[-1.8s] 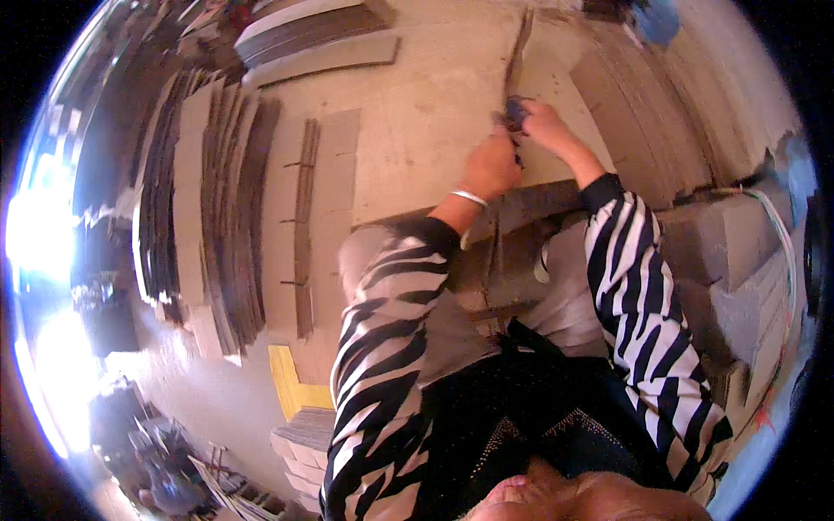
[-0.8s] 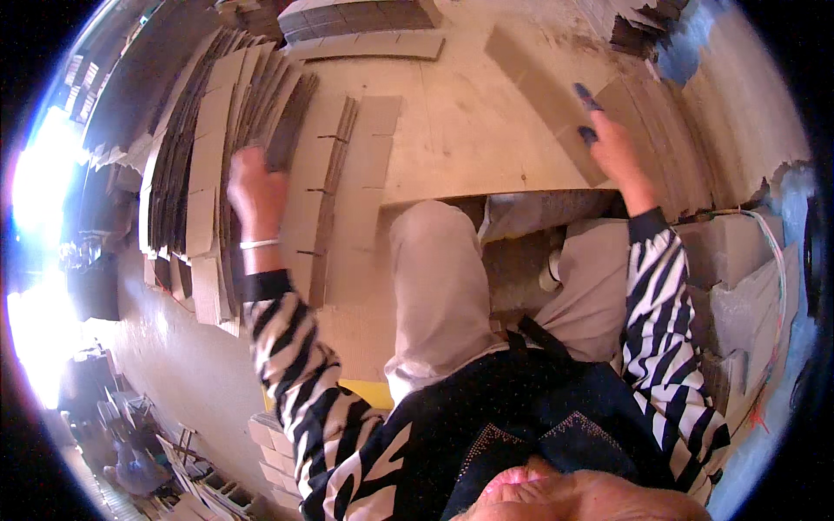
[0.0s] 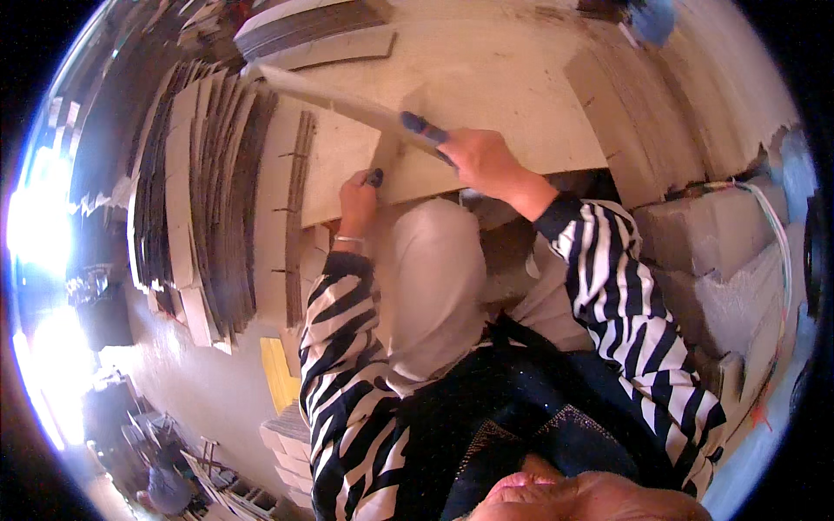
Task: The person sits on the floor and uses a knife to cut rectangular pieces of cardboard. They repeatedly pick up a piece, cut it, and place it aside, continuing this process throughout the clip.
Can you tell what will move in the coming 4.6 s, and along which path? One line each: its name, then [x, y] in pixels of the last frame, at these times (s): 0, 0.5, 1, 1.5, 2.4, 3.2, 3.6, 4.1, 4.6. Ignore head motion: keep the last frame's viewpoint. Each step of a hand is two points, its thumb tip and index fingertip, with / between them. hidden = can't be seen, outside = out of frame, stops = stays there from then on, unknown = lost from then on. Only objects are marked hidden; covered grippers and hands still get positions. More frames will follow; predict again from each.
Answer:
short slotted cardboard strip: [365, 111] [392, 105] [422, 105] [381, 123] [496, 46] stops
long slotted cardboard strip: [386, 176] [407, 175] [420, 178] [418, 177] [411, 138] stops
long slotted cardboard strip: [275, 212] [275, 212] [281, 214] [334, 182] [429, 113] [399, 109] [396, 116] [387, 121] [378, 123]
short slotted cardboard strip: hidden hidden hidden [618, 129] [612, 118] [464, 69] [448, 54] [436, 51] [476, 59]
short slotted cardboard strip: hidden hidden hidden hidden hidden [467, 77] [453, 62] [434, 81] [411, 112]
left hand: [372, 179]/[377, 172] [401, 176]/[405, 172] [298, 190]/[283, 183] [336, 167]/[335, 157] [344, 208]/[337, 184] [344, 170]/[341, 155] [351, 164]/[346, 148] [351, 161]/[351, 149] [370, 137]/[365, 125]
right hand: [448, 153]/[446, 148] [463, 136]/[449, 128] [493, 142]/[478, 125] [463, 152]/[448, 144] [628, 149]/[643, 129] [497, 74]/[505, 72] [491, 57]/[501, 48] [465, 73]/[477, 66] [432, 105]/[421, 91]

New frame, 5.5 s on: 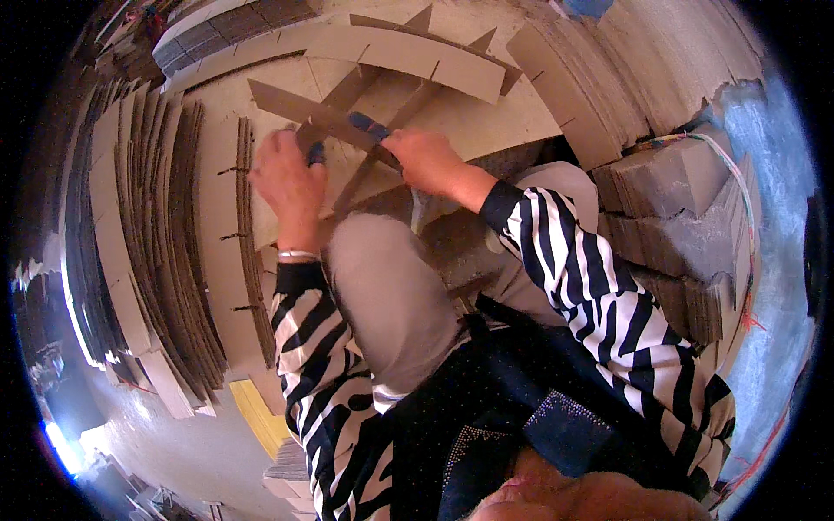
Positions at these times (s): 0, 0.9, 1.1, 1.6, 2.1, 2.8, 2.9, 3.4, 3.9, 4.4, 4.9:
short slotted cardboard strip: [437, 39] [437, 39] [437, 39] [437, 39] [437, 39] [418, 48] [399, 48] [113, 135] hidden hidden hidden
long slotted cardboard strip: [397, 120] [397, 120] [397, 120] [397, 120] [397, 120] [402, 136] [387, 135] [123, 164] hidden hidden hidden
long slotted cardboard strip: [341, 98] [346, 102] [342, 103] [341, 103] [340, 106] [336, 107] [366, 114] [123, 156] [98, 284] [105, 275] [105, 275]
short slotted cardboard strip: [407, 55] [407, 55] [391, 58] [388, 77] [380, 85] [381, 108] [377, 109] hidden hidden hidden hidden
short slotted cardboard strip: [336, 125] [348, 143] [347, 154] [340, 163] [339, 168] [344, 182] [361, 197] hidden hidden hidden hidden
short slotted cardboard strip: hidden hidden hidden hidden hidden [544, 98] [544, 98] [552, 91] [446, 61] [359, 117] [292, 135]
long slotted cardboard strip: hidden hidden hidden hidden hidden [208, 244] [208, 244] [208, 244] [208, 244] [238, 234] [327, 190]
left hand: [311, 154]/[305, 144] [288, 170]/[284, 156] [293, 139]/[282, 117] [313, 131]/[308, 130] [308, 132]/[305, 129] [295, 149]/[290, 139] [372, 146]/[359, 128] [183, 151]/[177, 107] [144, 261]/[131, 244] [244, 219]/[242, 216] [312, 186]/[321, 179]
right hand: [401, 163]/[388, 148] [401, 153]/[383, 139] [446, 84]/[442, 62] [435, 85]/[439, 67] [451, 109]/[436, 95] [448, 84]/[455, 89] [424, 96]/[429, 99] [589, 132]/[593, 111] [511, 82]/[506, 68] [441, 149]/[426, 133] [376, 160]/[364, 155]

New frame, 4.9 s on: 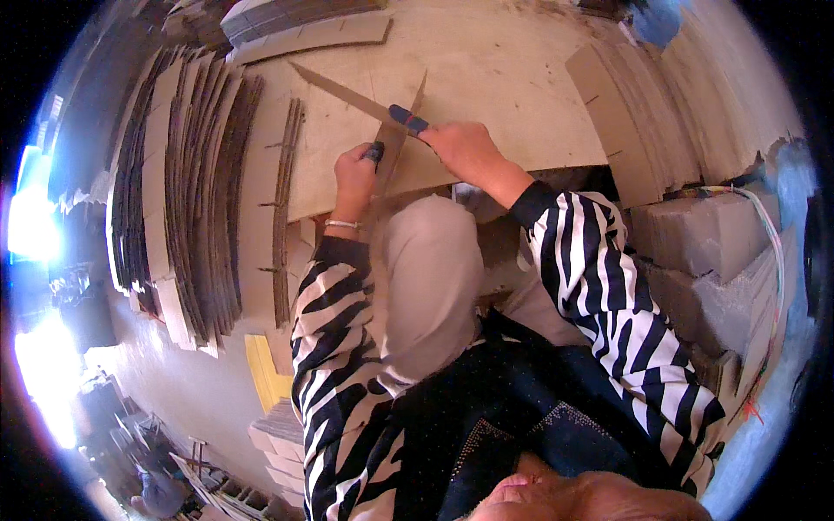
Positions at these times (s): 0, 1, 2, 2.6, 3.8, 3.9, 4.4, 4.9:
short slotted cardboard strip: [365, 104] [365, 120] [452, 72] stops
long slotted cardboard strip: [387, 163] [404, 173] [452, 120] stops
long slotted cardboard strip: [266, 208] [347, 162] [392, 130] [371, 128] [393, 94] [405, 90] [398, 88] [399, 82]
short slotted cardboard strip: [610, 124] [610, 124] [617, 119] [395, 105] [383, 127] [395, 121] [396, 127] [397, 140]
left hand: [374, 157]/[383, 152] [327, 155]/[328, 149] [350, 200]/[334, 179] [350, 148]/[344, 143] [354, 136]/[347, 119] [355, 136]/[354, 119] [346, 136]/[346, 124] [374, 104]/[367, 95]
right hand: [438, 144]/[427, 137] [440, 150]/[422, 142] [650, 158]/[658, 137] [439, 119]/[432, 101] [464, 171]/[446, 154] [470, 169]/[451, 151] [461, 161]/[446, 147] [608, 142]/[627, 110]

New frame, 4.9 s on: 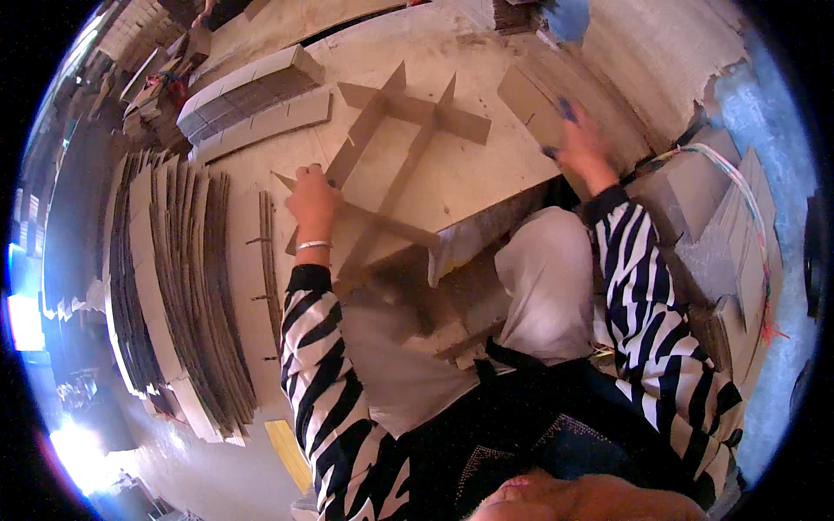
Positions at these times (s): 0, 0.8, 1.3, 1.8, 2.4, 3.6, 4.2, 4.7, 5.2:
short slotted cardboard strip: [414, 109] [414, 109] [414, 109] [386, 145] [399, 124] hidden hidden hidden hidden
long slotted cardboard strip: [397, 185] [397, 185] [397, 185] [362, 245] [395, 214] hidden hidden hidden hidden
long slotted cardboard strip: [347, 156] [334, 182] [340, 173] [314, 223] [329, 194] [154, 300] [154, 300] [154, 300] hidden
short slotted cardboard strip: [358, 212] [346, 234] [351, 228] [359, 245] [388, 223] hidden hidden hidden hidden
short slotted cardboard strip: [541, 120] [382, 143] [365, 156] [370, 186] [382, 173] hidden hidden hidden hidden
short slotted cardboard strip: hidden hidden [543, 131] hidden hidden [523, 117] [364, 165] [321, 181] [322, 190]
long slotted cardboard strip: hidden hidden hidden hidden hidden [256, 303] [278, 271] [351, 235] [365, 243]
left hand: [330, 183]/[321, 176] [318, 200]/[316, 196] [325, 197]/[323, 195] [334, 181]/[329, 176] [319, 174]/[311, 176] [214, 285]/[201, 269] [287, 263]/[281, 250] [343, 215]/[346, 220] [356, 222]/[357, 222]
right hand: [552, 153]/[561, 116] [428, 146]/[414, 126] [427, 179]/[412, 167] [425, 183]/[409, 171] [473, 88]/[473, 71] [538, 120]/[528, 104] [430, 182]/[418, 178] [400, 197]/[388, 194] [403, 200]/[390, 199]

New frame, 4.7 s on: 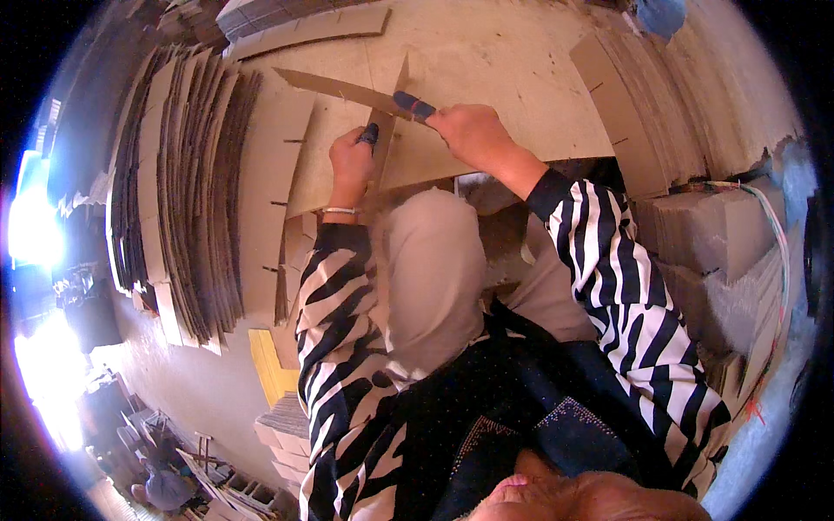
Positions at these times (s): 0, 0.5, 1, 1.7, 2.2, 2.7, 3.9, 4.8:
short slotted cardboard strip: [358, 94] [351, 104] [401, 90] [367, 109] [438, 81] [500, 48] stops
long slotted cardboard strip: [378, 156] [391, 168] [406, 177] [397, 174] [418, 154] [423, 152] [464, 106] [473, 121]
long slotted cardboard strip: [270, 195] [270, 195] [267, 187] [339, 161] [371, 137] [374, 140] [374, 140] [409, 89]
short slotted cardboard strip: [612, 111] [612, 111] [612, 111] [612, 111] [612, 111] [613, 104] [377, 102] [400, 119]
left hand: [375, 134]/[377, 140] [388, 143]/[388, 144] [296, 176]/[279, 170] [341, 138]/[343, 134] [308, 169]/[286, 150] [264, 191]/[256, 177] [389, 155]/[386, 137] [357, 146]/[354, 137]
right hand: [441, 128]/[429, 122] [443, 132]/[430, 127] [478, 128]/[463, 109] [448, 139]/[432, 130] [503, 108]/[492, 89] [644, 137]/[650, 119] [445, 139]/[433, 130] [467, 163]/[452, 149]

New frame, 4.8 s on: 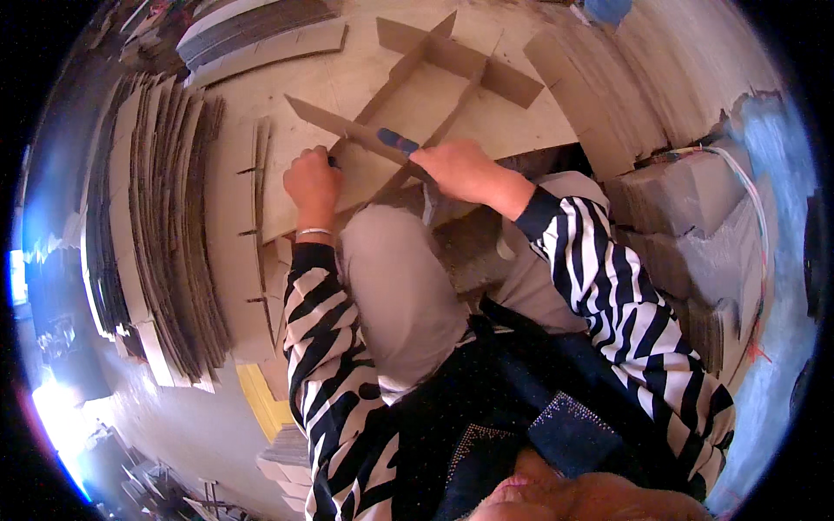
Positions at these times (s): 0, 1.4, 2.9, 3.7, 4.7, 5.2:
long slotted cardboard strip: [440, 128] [440, 128] [440, 128] [100, 195] hidden hidden
long slotted cardboard strip: [371, 107] [363, 113] [354, 115] [100, 174] [126, 225] [126, 225]
short slotted cardboard strip: [365, 135] [359, 163] [360, 166] hidden hidden hidden
short slotted cardboard strip: [573, 102] [414, 98] [411, 107] hidden hidden hidden
short slotted cardboard strip: hidden hidden hidden [560, 90] [359, 105] [346, 125]
long slotted cardboard strip: hidden hidden hidden [227, 246] [298, 185] [376, 172]
left hand: [324, 167]/[322, 159] [341, 134]/[338, 130] [296, 130]/[287, 127] [120, 221]/[107, 180] [305, 192]/[305, 180] [367, 170]/[373, 160]
right hand: [434, 173]/[418, 161] [463, 109]/[447, 94] [493, 81]/[490, 74] [605, 133]/[607, 115] [435, 142]/[423, 132] [418, 150]/[404, 141]

